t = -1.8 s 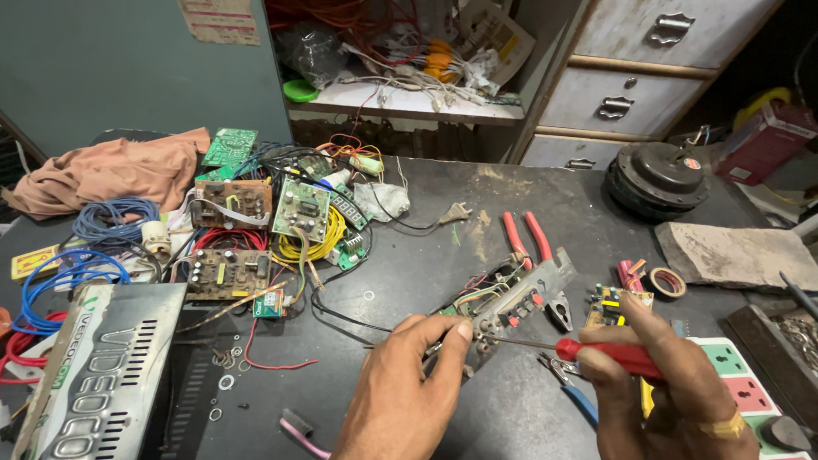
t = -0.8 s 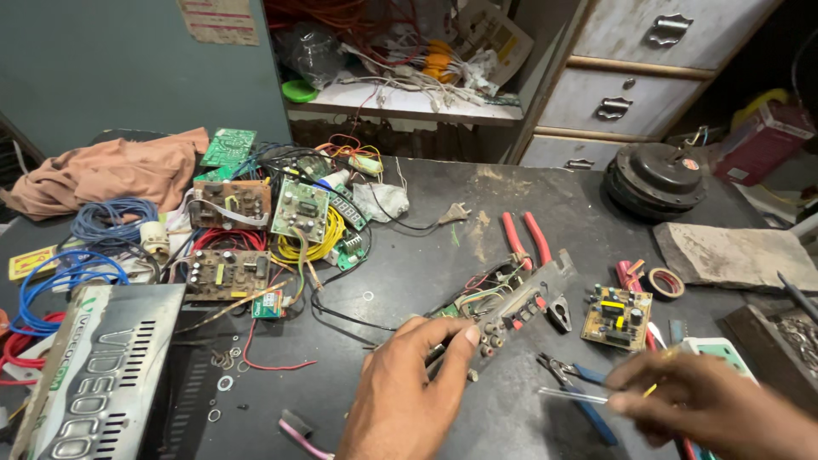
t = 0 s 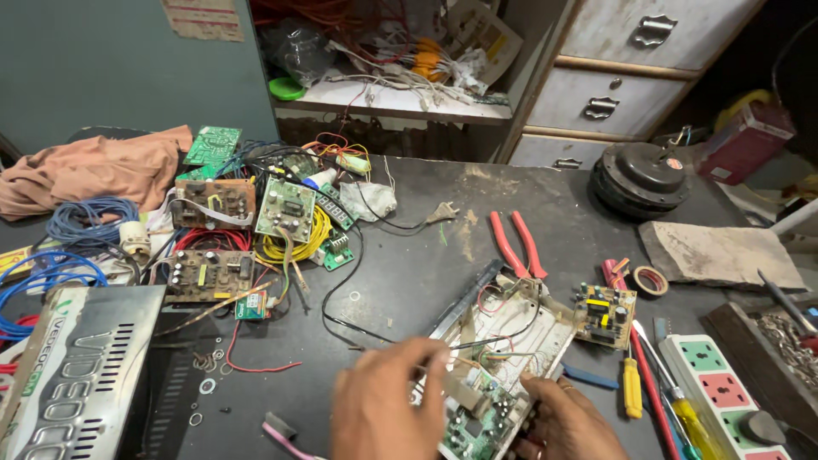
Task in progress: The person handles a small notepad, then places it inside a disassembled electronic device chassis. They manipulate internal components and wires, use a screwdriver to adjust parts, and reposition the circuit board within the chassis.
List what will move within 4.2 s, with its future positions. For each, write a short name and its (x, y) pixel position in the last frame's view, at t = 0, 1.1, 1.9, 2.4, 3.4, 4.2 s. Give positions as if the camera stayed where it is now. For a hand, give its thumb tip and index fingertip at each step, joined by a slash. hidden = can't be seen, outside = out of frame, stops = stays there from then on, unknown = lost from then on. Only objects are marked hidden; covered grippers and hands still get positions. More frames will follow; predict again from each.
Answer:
open metal device chassis: (496, 364) (465, 372) (461, 373) (462, 371) (462, 374) (453, 375)
left hand: (452, 372)/(448, 357) outside/(433, 425) (438, 396)/(450, 379) (454, 434)/(445, 377) (444, 387)/(429, 374) (454, 449)/(469, 429)
right hand: (530, 375)/(516, 369) (506, 403)/(501, 380) (539, 447)/(554, 437) (483, 429)/(523, 367) (469, 438)/(520, 355) (521, 396)/(524, 397)

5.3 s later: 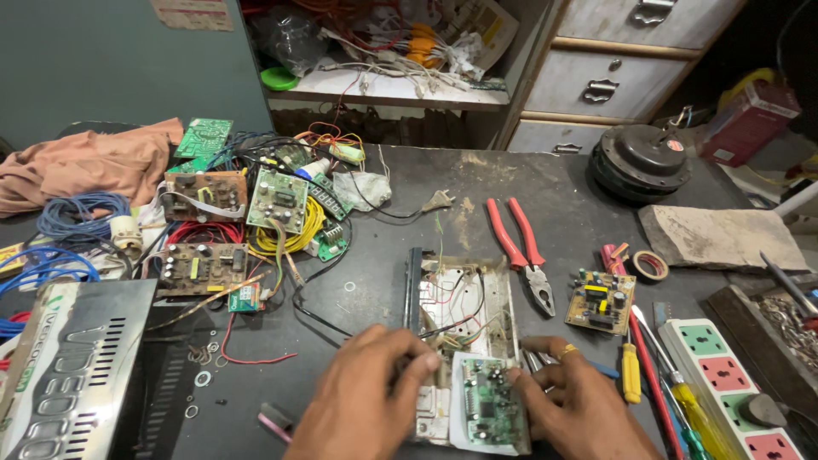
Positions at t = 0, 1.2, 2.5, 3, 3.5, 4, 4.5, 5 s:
left hand: (429, 363)/(423, 361) (201, 353)/(203, 341) (229, 378)/(206, 373) (209, 360)/(196, 365) (191, 357)/(186, 348) (201, 355)/(194, 353) (422, 348)/(417, 349) (463, 362)/(475, 356)
right hand: (509, 374)/(525, 350) (513, 377)/(531, 346) (513, 382)/(535, 350) (514, 379)/(533, 351) (511, 380)/(533, 349) (507, 382)/(529, 350) (491, 372)/(487, 351) (511, 359)/(499, 356)

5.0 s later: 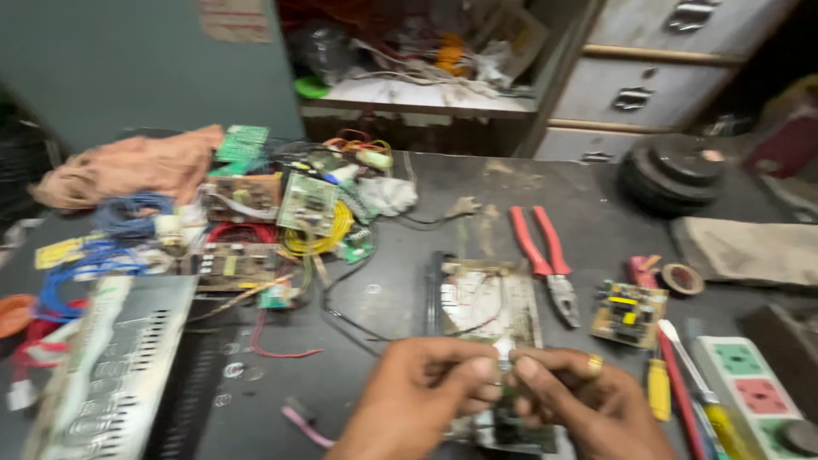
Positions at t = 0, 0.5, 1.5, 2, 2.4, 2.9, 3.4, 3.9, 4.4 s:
green circuit board with white backing sheet: (511, 415) (511, 415) (511, 415) (511, 398) (506, 398) (502, 383) (501, 392) stops
left hand: (485, 368)/(496, 363) (496, 369)/(493, 343) (500, 407)/(463, 327) (496, 388)/(486, 383) (528, 440)/(494, 376) (542, 435)/(493, 362) (506, 445)/(467, 340) (502, 450)/(481, 360) (489, 431)/(481, 362)
right hand: (532, 369)/(520, 365) (538, 377)/(515, 363) (549, 386)/(553, 393) (545, 382)/(549, 391) (557, 369)/(553, 375) (552, 370)/(544, 371) (549, 391)/(551, 397) (541, 388)/(544, 395) (536, 387)/(536, 386)

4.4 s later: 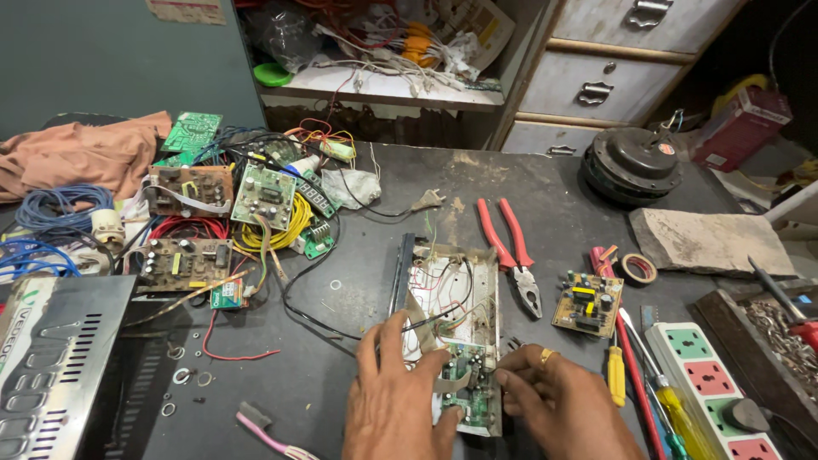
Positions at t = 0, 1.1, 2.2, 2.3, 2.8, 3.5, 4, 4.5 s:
left hand: (453, 423)/(445, 354) (463, 416)/(453, 348) (507, 427)/(461, 355) (501, 429)/(453, 360) (500, 429)/(465, 365) (502, 425)/(469, 359) (503, 428)/(473, 358) (505, 419)/(472, 359)
right hand: (499, 377)/(500, 376) (512, 373)/(515, 376) (508, 373)/(511, 376) (506, 374)/(510, 376) (505, 374)/(507, 376) (516, 364)/(520, 368) (521, 373)/(524, 377) (520, 387)/(516, 386)

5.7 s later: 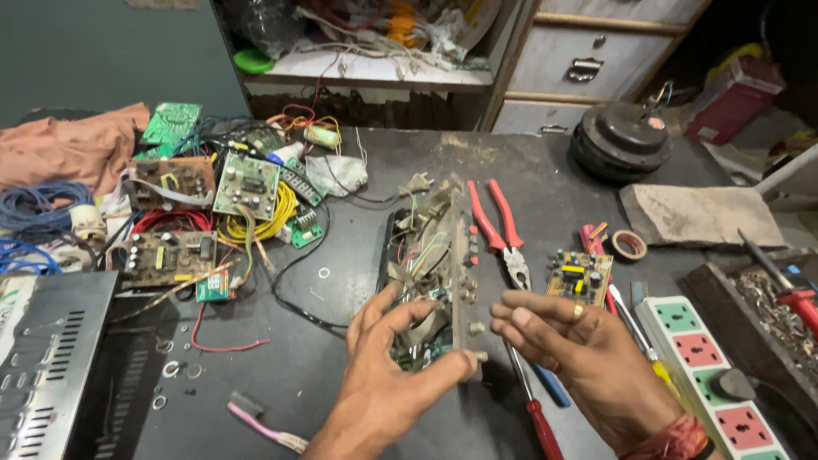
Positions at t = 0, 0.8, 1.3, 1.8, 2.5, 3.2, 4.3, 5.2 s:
green circuit board with white backing sheet: (428, 342) (418, 340) (418, 339) (416, 340) (416, 340) (413, 336) (433, 340) (441, 341)
left hand: (467, 368)/(428, 307) (461, 357)/(427, 308) (461, 355)/(428, 307) (459, 360)/(428, 307) (454, 357)/(423, 305) (451, 352)/(423, 303) (464, 366)/(430, 310) (473, 374)/(441, 315)
right hand: (529, 319)/(510, 306) (495, 338)/(484, 318) (487, 344)/(478, 318) (485, 342)/(477, 320) (493, 348)/(481, 323) (489, 350)/(480, 328) (489, 346)/(483, 335) (505, 360)/(492, 316)

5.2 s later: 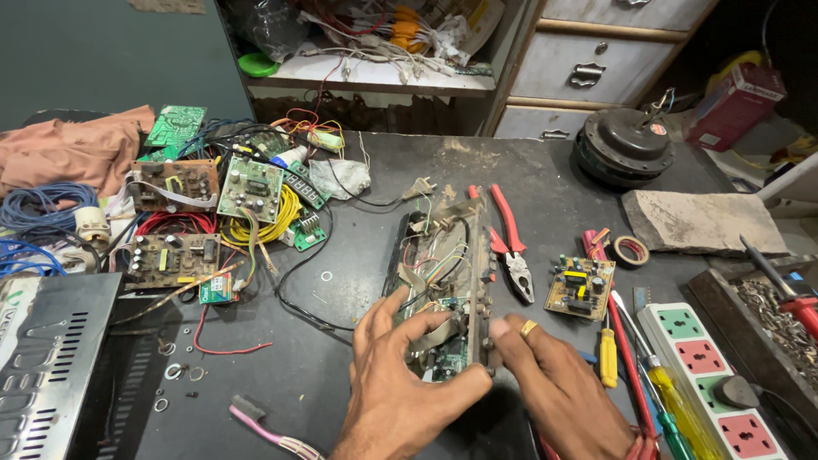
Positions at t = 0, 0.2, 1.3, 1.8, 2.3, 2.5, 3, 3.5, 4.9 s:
left hand: (478, 379)/(445, 319) (481, 378)/(446, 319) (484, 378)/(449, 320) (488, 380)/(449, 322) (489, 382)/(451, 322) (491, 381)/(451, 323) (492, 381)/(452, 322) (493, 388)/(454, 328) (493, 390)/(455, 331)
right hand: (510, 365)/(497, 320) (516, 379)/(499, 326) (509, 381)/(494, 331) (518, 390)/(499, 335) (519, 386)/(501, 334) (515, 386)/(496, 330) (509, 382)/(496, 352) (502, 362)/(493, 342) (519, 393)/(496, 343)

